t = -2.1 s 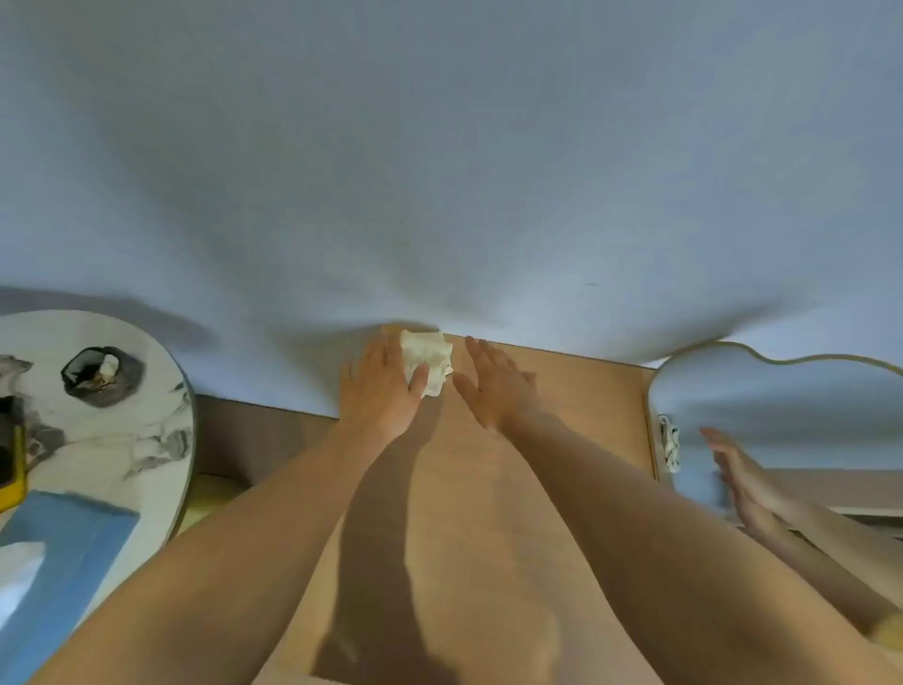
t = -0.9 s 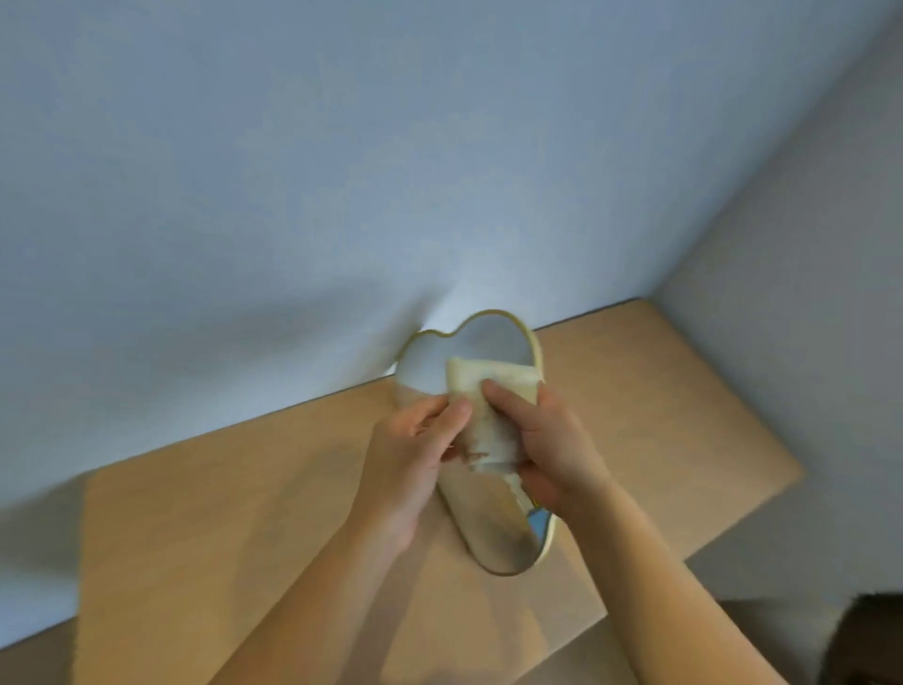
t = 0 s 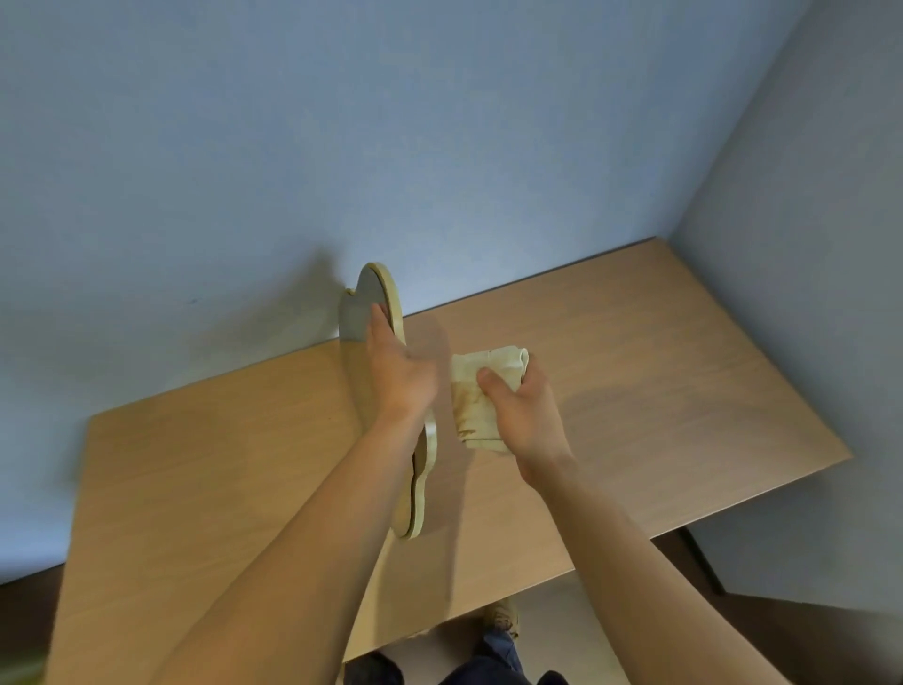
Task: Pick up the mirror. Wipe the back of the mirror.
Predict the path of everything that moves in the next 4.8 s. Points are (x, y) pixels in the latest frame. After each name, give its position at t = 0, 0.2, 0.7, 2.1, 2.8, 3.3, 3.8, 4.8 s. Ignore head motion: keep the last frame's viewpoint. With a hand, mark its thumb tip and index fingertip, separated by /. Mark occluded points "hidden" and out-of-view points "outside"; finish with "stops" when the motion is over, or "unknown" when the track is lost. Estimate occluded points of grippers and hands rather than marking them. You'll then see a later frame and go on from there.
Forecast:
folded cream cloth: (484, 398) (430, 414) (223, 481) (371, 450) (349, 420) (152, 425) (346, 350) (250, 384)
cloud-shaped wooden-backed mirror: (384, 395) (352, 411) (287, 431) (286, 455) (289, 460) (286, 473) (301, 467) (300, 469)
left hand: (417, 364)/(371, 302) (352, 377)/(326, 308) (195, 430)/(202, 405) (164, 463)/(187, 442) (157, 468)/(190, 446) (136, 459)/(191, 435) (205, 498)/(199, 446) (203, 500)/(203, 445)
right hand: (486, 369)/(492, 365) (430, 387)/(437, 385) (213, 473)/(237, 450) (353, 451)/(382, 441) (332, 420)/(359, 421) (134, 430)/(169, 415) (332, 347)/(355, 346) (239, 380)/(264, 380)

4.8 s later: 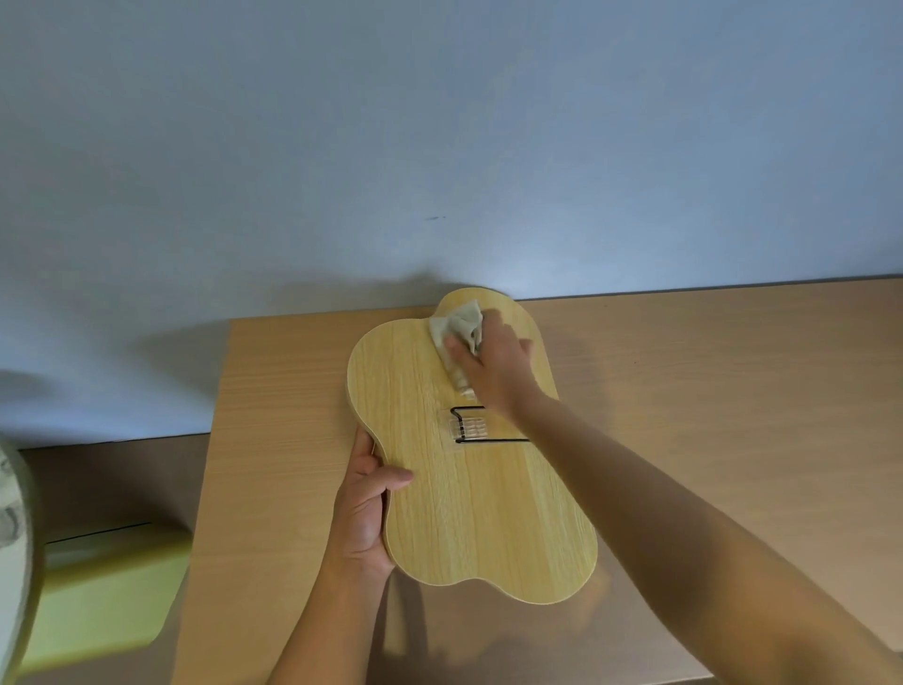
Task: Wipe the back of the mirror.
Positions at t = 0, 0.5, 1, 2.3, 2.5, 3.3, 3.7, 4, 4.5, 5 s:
folded cream cloth: (457, 339) (529, 340) (583, 359) (518, 417) (580, 418) (529, 420) (541, 372) (400, 340) (563, 336) (484, 483)
right hand: (451, 332)/(473, 338) (519, 330)/(537, 340) (575, 354)/(597, 361) (513, 403)/(526, 410) (577, 407)/(596, 419) (525, 407)/(536, 414) (534, 359)/(557, 372) (394, 332)/(413, 336) (549, 331)/(568, 336) (486, 475)/(490, 475)

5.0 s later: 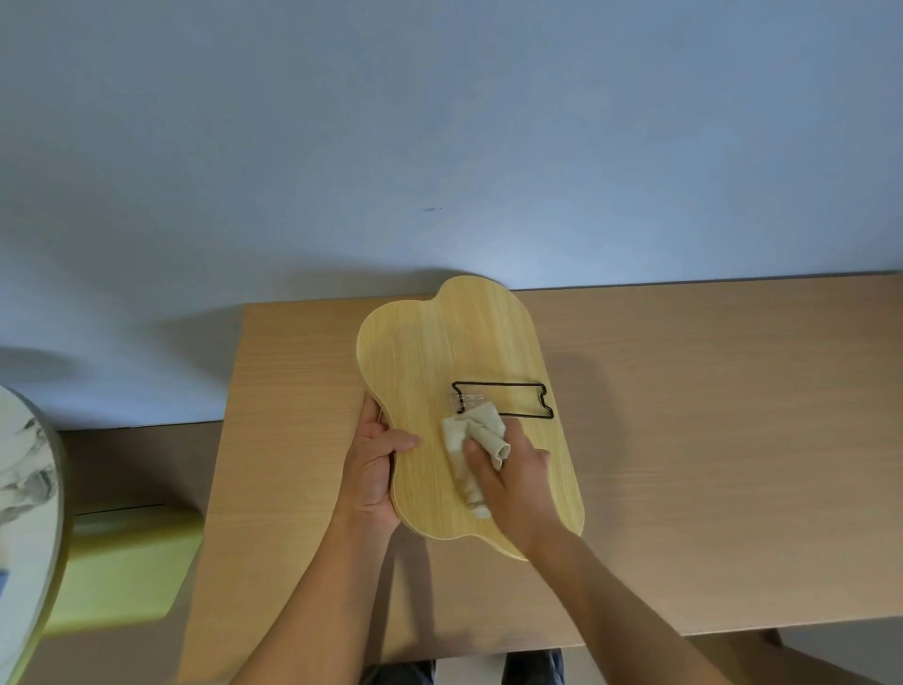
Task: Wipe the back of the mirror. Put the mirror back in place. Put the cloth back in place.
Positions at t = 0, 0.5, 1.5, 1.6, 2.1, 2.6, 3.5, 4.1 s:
folded cream cloth: (473, 448) (571, 403) (624, 373) (634, 366) (682, 362) (698, 359) (811, 160) (262, 293)
cloud-shaped wooden-backed mirror: (468, 411) (488, 417) (613, 404) (646, 405) (679, 402) (694, 390) (654, 381) (654, 381)
left hand: (423, 442)/(409, 372) (444, 440)/(424, 362) (579, 406)/(561, 292) (604, 392)/(593, 276) (704, 372)/(687, 256) (750, 355)/(703, 270) (792, 107)/(778, 169) (241, 300)/(244, 295)
right hand: (473, 439)/(479, 443) (573, 391)/(587, 394) (621, 352)/(604, 359) (628, 343)/(610, 354) (686, 344)/(661, 348) (692, 358)/(652, 362) (822, 91)/(786, 103) (268, 264)/(261, 269)

